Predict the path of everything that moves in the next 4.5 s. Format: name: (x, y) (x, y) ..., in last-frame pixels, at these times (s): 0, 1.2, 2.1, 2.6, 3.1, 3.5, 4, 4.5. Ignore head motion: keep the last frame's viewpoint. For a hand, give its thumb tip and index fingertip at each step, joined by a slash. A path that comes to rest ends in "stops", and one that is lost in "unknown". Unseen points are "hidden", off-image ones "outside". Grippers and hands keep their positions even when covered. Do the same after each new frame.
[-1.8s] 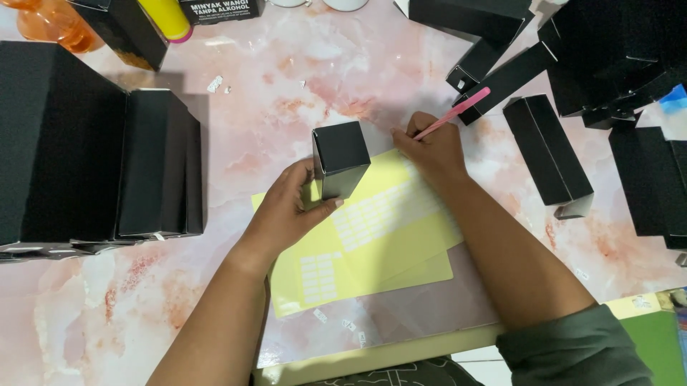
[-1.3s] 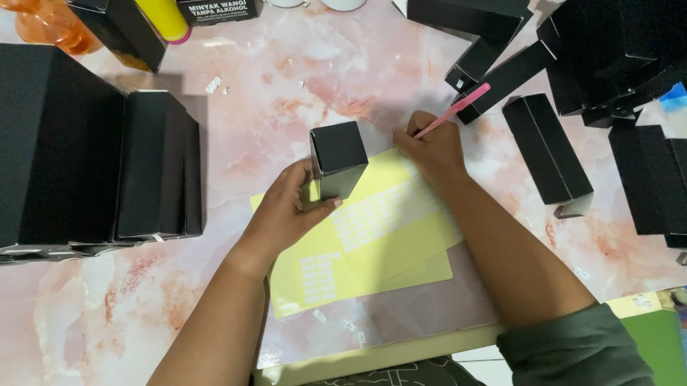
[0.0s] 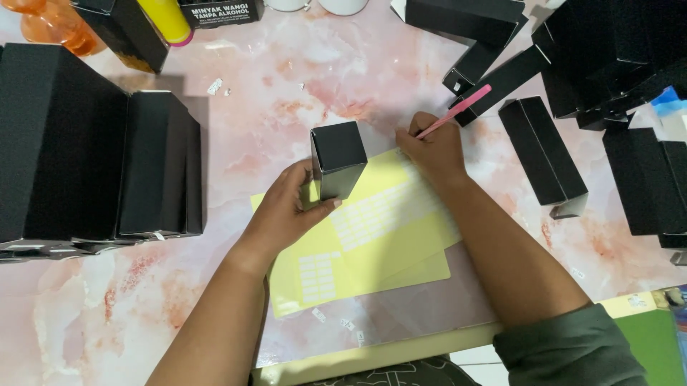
pink pen: (454, 112) (469, 112) (452, 111) (454, 110) (459, 94) (445, 142) (426, 131) (426, 131)
right hand: (399, 136)/(413, 145) (409, 129)/(421, 139) (401, 135)/(413, 144) (402, 135)/(416, 143) (435, 143)/(456, 114) (439, 161)/(449, 140) (443, 155)/(451, 141) (411, 149)/(399, 125)

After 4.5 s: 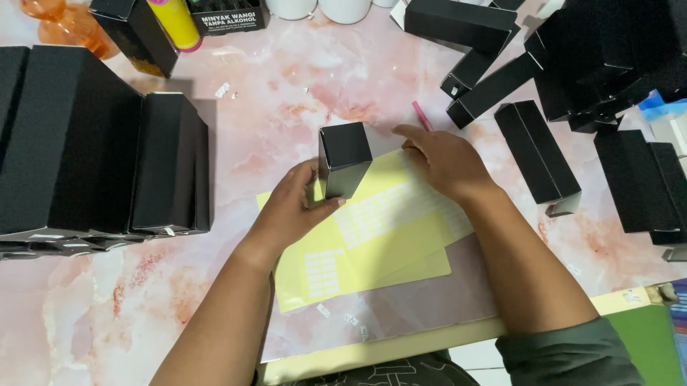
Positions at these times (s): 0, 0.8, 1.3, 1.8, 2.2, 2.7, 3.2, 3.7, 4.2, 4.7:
tall black carton: (345, 161) (344, 161) (346, 161) (345, 161) (346, 161) (346, 161) (347, 160) (348, 165) (323, 152) (333, 155)
right hand: (411, 151)/(399, 128) (405, 152)/(391, 125) (403, 153)/(391, 127) (404, 153)/(391, 122) (404, 150)/(388, 127) (404, 152)/(383, 131) (404, 156)/(382, 139) (403, 155)/(388, 139) (405, 159)/(382, 135) (407, 157)/(389, 128)

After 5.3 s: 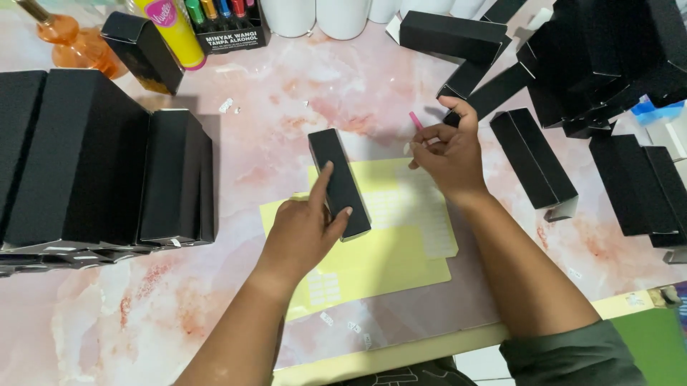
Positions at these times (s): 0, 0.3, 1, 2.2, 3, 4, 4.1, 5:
small white label sticker: (408, 149) (394, 175) (359, 201) (350, 207) (350, 198) (360, 192) (364, 190) (361, 195)
left hand: (349, 213)/(327, 168) (358, 209)/(349, 176) (358, 212)/(336, 166) (346, 211)/(322, 177) (343, 206)/(312, 169) (351, 204)/(324, 165) (342, 197)/(311, 160) (350, 203)/(335, 168)
right hand: (418, 150)/(440, 101) (394, 181)/(412, 144) (377, 206)/(390, 182) (367, 210)/(375, 226) (387, 193)/(392, 176) (370, 192)/(373, 190) (371, 191)/(376, 188) (370, 192)/(367, 188)

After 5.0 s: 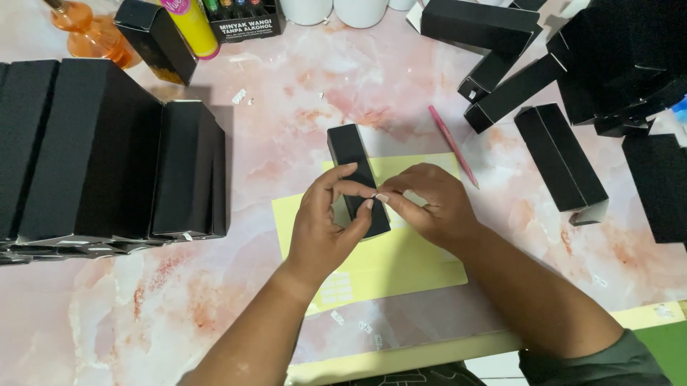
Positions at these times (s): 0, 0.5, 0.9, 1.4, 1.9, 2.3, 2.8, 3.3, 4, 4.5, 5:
tall black carton: (359, 180) (358, 178) (348, 162) (332, 153) (329, 152) (328, 150) (421, 206) (419, 195) (404, 169) (382, 126) (186, 155)
small white label sticker: (377, 195) (389, 197) (399, 199) (381, 209) (380, 201) hidden hidden hidden hidden (325, 174) hidden
left hand: (365, 204)/(351, 166) (332, 173)/(321, 155) (356, 193)/(317, 164) (346, 182)/(307, 159) (357, 192)/(303, 158) (351, 191)/(298, 153) (405, 248)/(398, 185) (413, 294)/(386, 170) (395, 237)/(364, 168) (347, 199)/(292, 165) (186, 238)/(213, 240)
right hand: (386, 192)/(384, 188) (351, 238)/(381, 151) (372, 224)/(390, 175) (377, 219)/(384, 215) (383, 205)/(387, 201) (383, 213)/(413, 201) (436, 143)/(428, 128) (457, 122)/(451, 127) (448, 133)/(447, 115) (432, 100)/(440, 85) (200, 100)/(202, 68)

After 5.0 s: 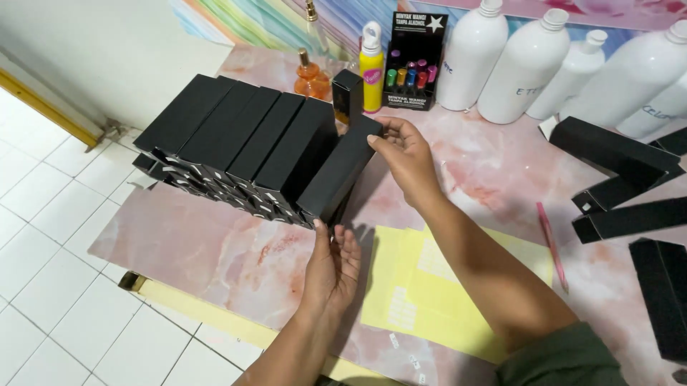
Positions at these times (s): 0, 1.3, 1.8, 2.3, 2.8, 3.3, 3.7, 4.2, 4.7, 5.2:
tall black carton: (340, 169) (317, 170) stops
tall black carton: (666, 300) (666, 300) (666, 300) (669, 300) (564, 266) (457, 229) (456, 233) (465, 242) (470, 250) (473, 249)
yellow sheet of white labels: (478, 273) (467, 263) (473, 260) (465, 265) stops
left hand: (318, 222)/(332, 231) (450, 231)/(450, 224) (455, 238)/(466, 222) (671, 299)/(629, 251) (523, 237)/(511, 207) (434, 214)/(427, 202) (445, 233)/(430, 218) (454, 248)/(449, 233) (459, 253)/(457, 242) (462, 252)/(456, 242)
right hand: (371, 139)/(379, 120) (459, 252)/(465, 230) (492, 285)/(491, 250) (668, 350)/outside (634, 297)/(677, 276) (523, 236)/(506, 213) (496, 251)/(499, 219) (488, 256)/(493, 247) (486, 252)/(489, 251) (478, 252)/(480, 254)

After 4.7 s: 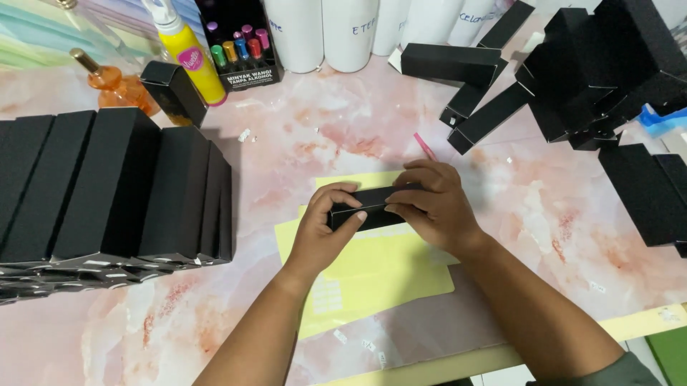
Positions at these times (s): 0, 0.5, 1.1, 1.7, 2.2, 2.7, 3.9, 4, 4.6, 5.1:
tall black carton: (374, 207) (375, 205) (383, 206) (366, 196) (370, 201) (377, 202) (408, 215) (409, 216) (360, 195) (361, 189)
left hand: (364, 215)/(357, 205) (365, 213)/(355, 206) (371, 220)/(367, 210) (303, 181)/(304, 182) (353, 213)/(345, 205) (364, 215)/(357, 209) (386, 248)/(353, 175) (386, 249)/(356, 175) (351, 213)/(300, 159) (342, 206)/(305, 160)
right hand: (387, 202)/(389, 200) (380, 206)/(382, 207) (377, 212)/(379, 212) (410, 214)/(414, 171) (403, 205)/(398, 196) (391, 201)/(393, 199) (361, 234)/(361, 233) (360, 235)/(359, 235) (412, 185)/(413, 181) (427, 185)/(433, 160)

